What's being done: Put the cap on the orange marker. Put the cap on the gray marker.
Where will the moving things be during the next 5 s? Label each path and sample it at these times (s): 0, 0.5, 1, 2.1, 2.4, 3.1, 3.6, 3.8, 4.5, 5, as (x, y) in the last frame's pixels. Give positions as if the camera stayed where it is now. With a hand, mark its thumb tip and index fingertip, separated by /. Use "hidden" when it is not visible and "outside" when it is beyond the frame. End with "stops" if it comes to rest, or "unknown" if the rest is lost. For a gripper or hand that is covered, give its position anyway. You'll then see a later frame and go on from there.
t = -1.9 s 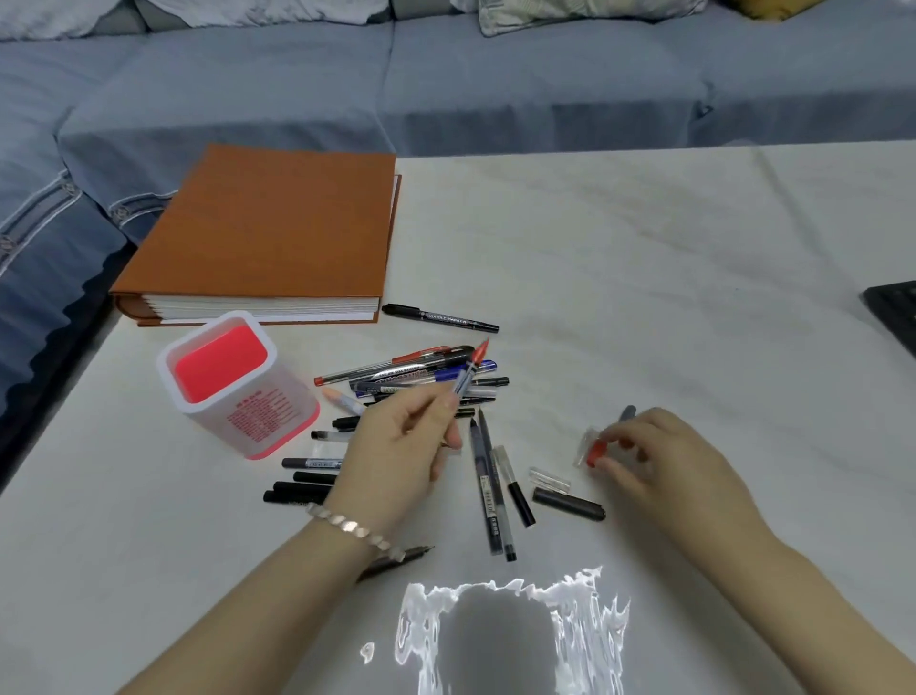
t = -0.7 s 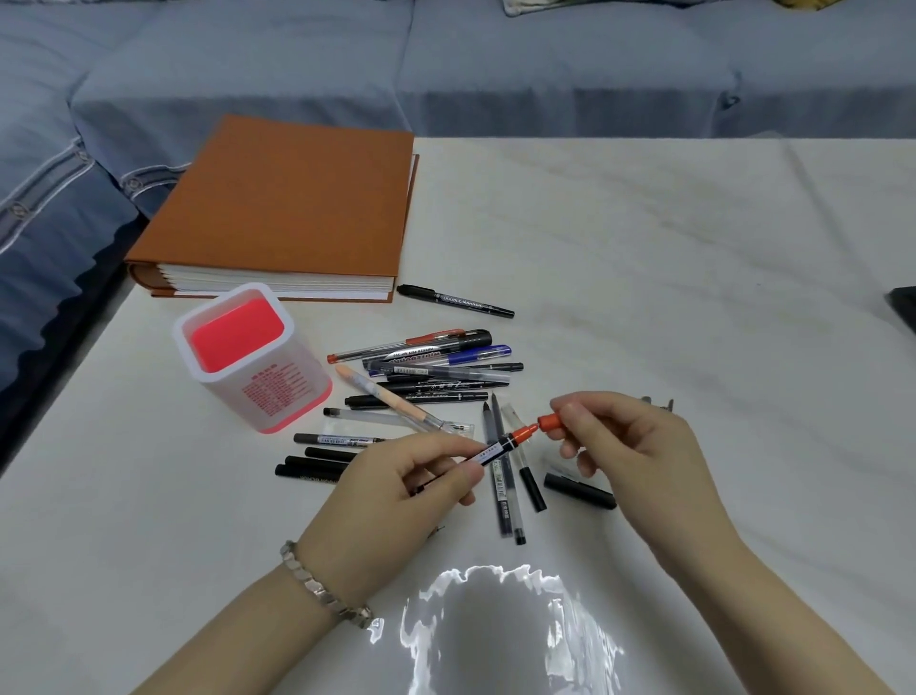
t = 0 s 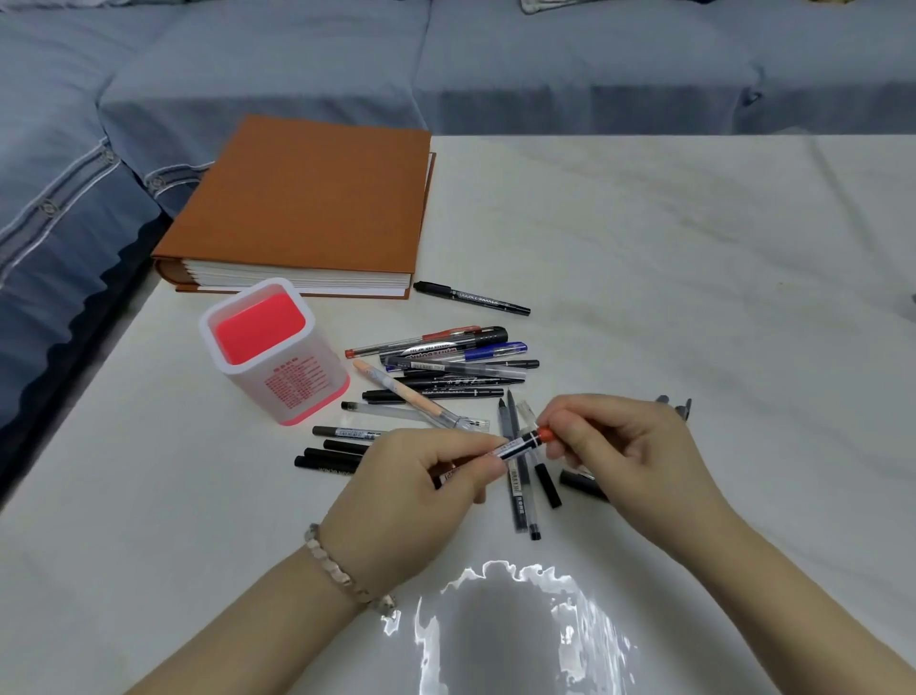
orange marker with black barrel: (487, 457) (478, 476) (460, 463) (408, 398) stops
small orange cap: (547, 434) (551, 463) (519, 455) (451, 428) stops
dark gray marker pen with label: (352, 433) (352, 433) (352, 433) (452, 424) (450, 430) (498, 447) (489, 464) (485, 468) (497, 496) (425, 356)
long dark gray cap: (582, 484) hidden hidden (595, 483) (605, 461) (607, 480) (608, 430) (586, 440) (526, 487) (479, 377)
peach pen: (412, 396) (412, 396) (412, 396) (360, 425) (374, 432) stops
left hand: (504, 451)/(532, 460) (511, 467)/(524, 487) (477, 466)/(474, 454) (443, 423)/(457, 431) (448, 431)/(461, 434) (497, 449)/(503, 451) (510, 466)/(517, 462) (525, 475)/(523, 467) (494, 485)/(498, 495) (377, 472)/(379, 469)
right hand: (543, 413)/(533, 443) (543, 456)/(538, 473) (506, 452)/(509, 477) (585, 474)/(587, 464) (599, 448)/(591, 439) (603, 470)/(604, 432) (599, 430)/(569, 425) (578, 436)/(542, 432) (501, 488)/(485, 490) (479, 366)/(469, 332)

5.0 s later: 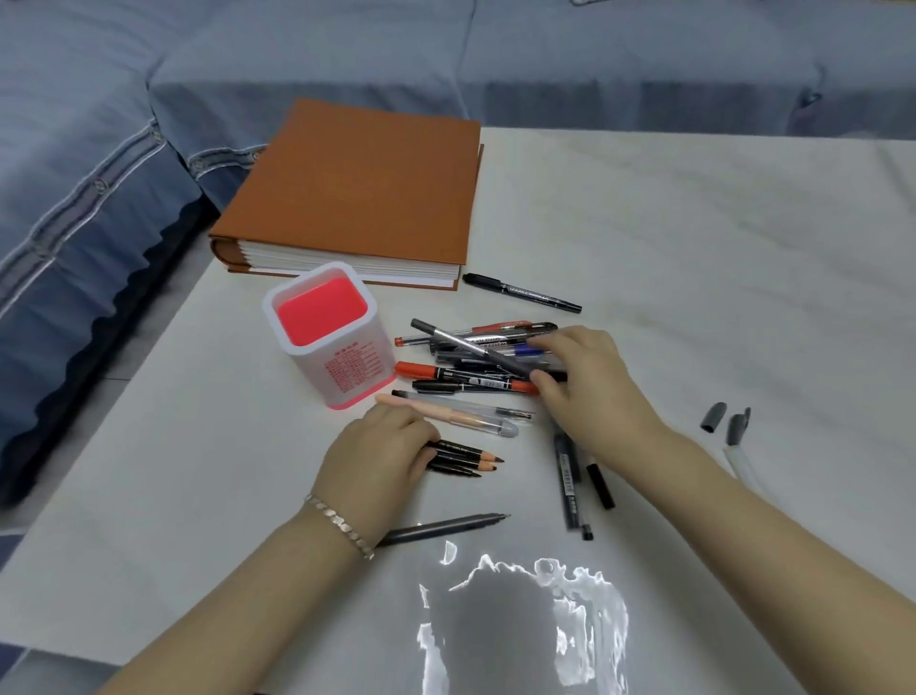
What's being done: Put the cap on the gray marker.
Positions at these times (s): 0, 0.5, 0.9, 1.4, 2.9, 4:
dark gray marker pen with label: (475, 348) (468, 371) stops
black cosmetic pencil: (455, 450) (501, 428) (548, 446) (526, 448) (467, 389) (470, 395)
black cosmetic pencil: (449, 461) (449, 461) (449, 461) (449, 461) (433, 461) (496, 448)
clear pencil cap: (623, 448) (623, 448) (618, 430) (612, 410) hidden hidden
clear pencil cap: (583, 445) (583, 445) (583, 445) (583, 445) hidden (610, 415)
left hand: (427, 462)/(430, 459) (473, 421)/(477, 421) (517, 430)/(531, 436) (508, 441)/(521, 448) (409, 492)/(420, 469) (493, 449)/(507, 450)
right hand: (535, 361)/(524, 327) (711, 465)/(691, 458) (610, 442)/(598, 414) (616, 408)/(605, 395) (517, 382)/(506, 377) (603, 415)/(601, 410)

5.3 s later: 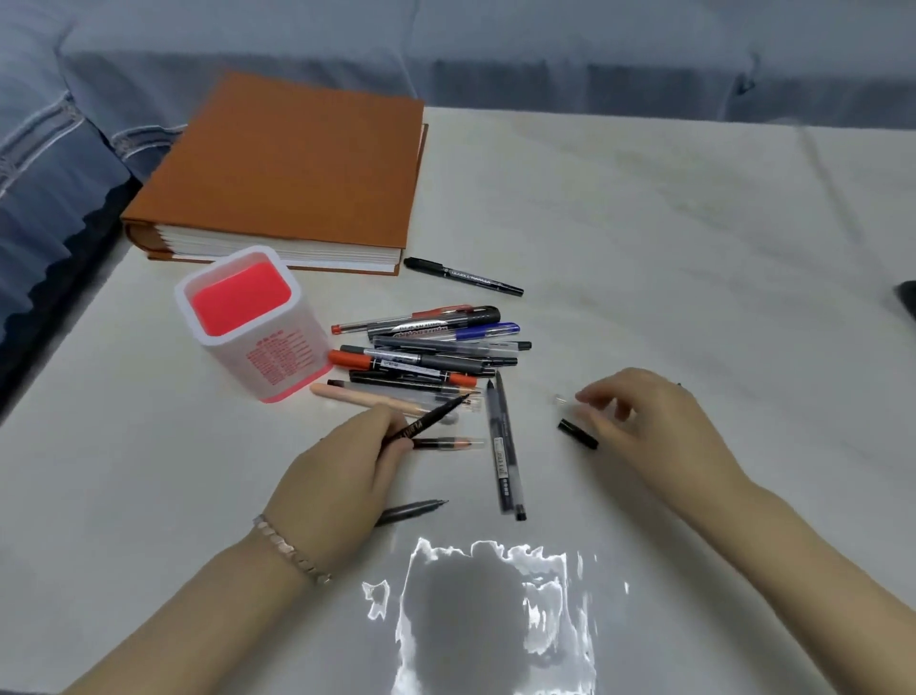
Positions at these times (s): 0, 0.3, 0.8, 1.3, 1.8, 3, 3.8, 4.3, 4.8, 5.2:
black cosmetic pencil: (415, 444) (445, 497) (427, 470) (353, 407) stops
clear pencil cap: (467, 443) (471, 500) (469, 470) (466, 431) stops
black thin-barrel pen: (415, 427) (460, 438) (433, 430) (423, 443) (431, 449) (452, 414) (391, 386) stops
slim black cap: (577, 434) (578, 434) (562, 432) (545, 415) (536, 422) (537, 418) (447, 398) stops
gray double-ended marker: (394, 514) (394, 514) (300, 502) (348, 437) (348, 437) (380, 440) (434, 422) (456, 425) (442, 408) (416, 391)
short gray cap: (646, 392) (646, 392) (646, 392) (646, 392) (646, 392) (646, 392) (645, 395) (619, 380) (544, 415) (551, 420)
left hand: (410, 427)/(414, 435) (458, 432)/(468, 428) (429, 434)/(432, 429) (421, 451)/(432, 436) (432, 454)/(445, 438) (388, 440)/(394, 427) (421, 426)/(427, 427) (458, 407)/(468, 394) (442, 385)/(451, 382) (404, 369)/(414, 364)
right hand: (576, 402)/(570, 401) (568, 431)/(573, 418) (547, 431)/(553, 437) (537, 415)/(531, 412) (527, 419)/(522, 419) (528, 417)/(514, 408) (653, 407)/(638, 395) (617, 387)/(606, 387) (547, 420)/(531, 409) (546, 427)/(545, 415)

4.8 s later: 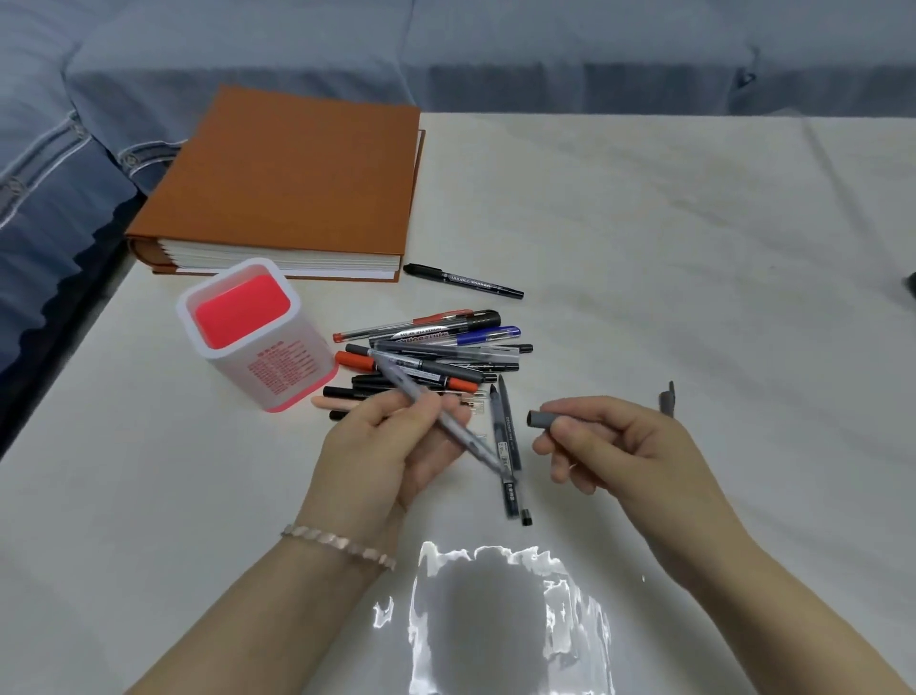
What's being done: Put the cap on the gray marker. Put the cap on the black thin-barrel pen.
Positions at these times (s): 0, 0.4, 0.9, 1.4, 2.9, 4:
gray double-ended marker: (441, 416) (414, 399) (444, 418) (472, 403) (497, 459) (379, 379)
short gray cap: (544, 420) (548, 425) (543, 441) (500, 454) hidden (319, 415)
gray cap with clip: (667, 400) (667, 400) (667, 400) (667, 400) (564, 443) (434, 344)
left hand: (442, 392)/(450, 389) (403, 377)/(412, 372) (443, 408)/(446, 386) (472, 381)/(492, 363) (488, 458)/(515, 456) (502, 445)/(476, 444)
right hand: (548, 424)/(531, 414) (546, 432)/(544, 420) (522, 444)/(521, 432) (541, 458)/(539, 456) (538, 448)/(533, 442) (629, 425)/(621, 414)

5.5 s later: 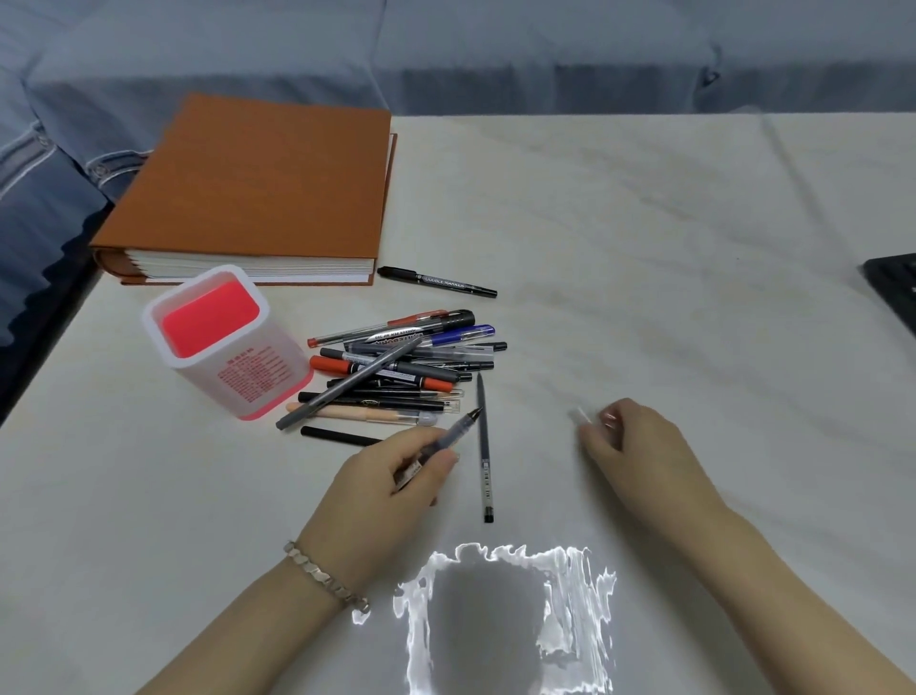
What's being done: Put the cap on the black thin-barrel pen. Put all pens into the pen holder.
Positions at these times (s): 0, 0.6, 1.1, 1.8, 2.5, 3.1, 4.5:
gray gel pen with label: (434, 449) (445, 464) (468, 468) (359, 347) (335, 413) stops
frosted pen cap: (584, 420) (543, 425) (533, 443) (448, 401) (374, 365) stops
slim gel pen with black end: (485, 449) (485, 449) (485, 449) (485, 449) (519, 419) (507, 407) (197, 291)
clear gel pen cap: hidden hidden hidden hidden hidden (588, 389) (278, 266)
left hand: (450, 446)/(473, 448) (468, 467)/(494, 466) (499, 461)/(498, 463) (328, 373)/(360, 345) (508, 423)/(497, 428) (479, 434)/(487, 413) (221, 342)/(130, 285)
right hand: (579, 410)/(599, 434) (547, 420)/(535, 425) (527, 446)/(507, 454) (545, 431)/(530, 397) (587, 411)/(565, 395) (566, 392)/(557, 382) (233, 275)/(227, 246)

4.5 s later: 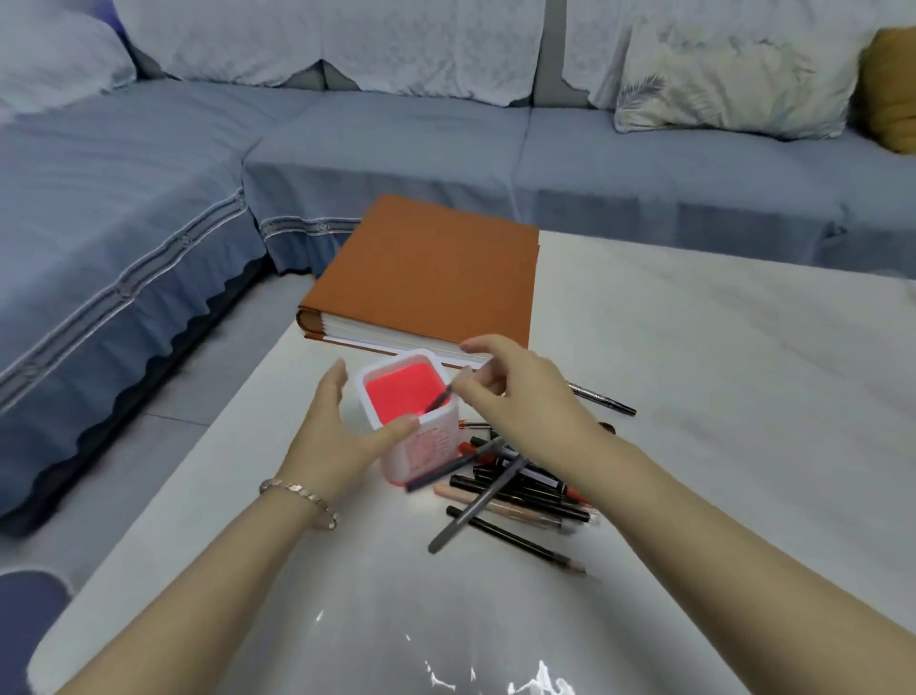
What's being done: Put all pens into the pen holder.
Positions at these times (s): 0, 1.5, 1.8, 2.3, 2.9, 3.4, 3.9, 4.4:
orange marker with black barrel: (518, 469) (518, 469) (518, 469) (518, 469) (518, 469) (518, 469) (523, 466) (550, 434)
black cosmetic pencil: (515, 540) (515, 540) (515, 540) (497, 563) (459, 444) (421, 461) stops
black thin-barrel pen: (515, 499) (515, 499) (515, 499) (515, 499) (515, 499) (515, 499) (523, 498) (533, 528)
gray double-ended marker: (455, 464) (444, 415) (435, 480) stops
gray gel pen with label: (477, 506) (435, 411) (403, 457) stops
slim gel pen with black end: (455, 388) (399, 495) (399, 495) (399, 495) (399, 495) hidden hidden hidden
clear gel pen cap: (487, 367) (434, 485) (434, 485) (434, 485) hidden hidden hidden hidden
pink and white pen holder: (409, 414) (380, 485) (391, 486) (399, 484) (416, 486) stops
peach pen: (504, 509) (504, 509) (504, 509) (490, 549) (451, 426) (428, 466) stops
translucent pen with black end: hidden hidden hidden hidden hidden hidden (517, 502) (597, 412)
black marker with white lettering: hidden (526, 489) (526, 489) (526, 489) (526, 489) (526, 489) (525, 482) (541, 513)
left hand: (416, 418)/(348, 353) (398, 525)/(357, 418) (426, 523)/(366, 402) (426, 502)/(370, 407) (458, 508)/(390, 410) stops
right hand: (457, 370)/(450, 343) (447, 418)/(433, 429) (451, 409)/(453, 409) (519, 580)/(521, 569) (465, 425)/(470, 468) (562, 436)/(557, 426) (580, 564)/(580, 532) (606, 456)/(624, 497)

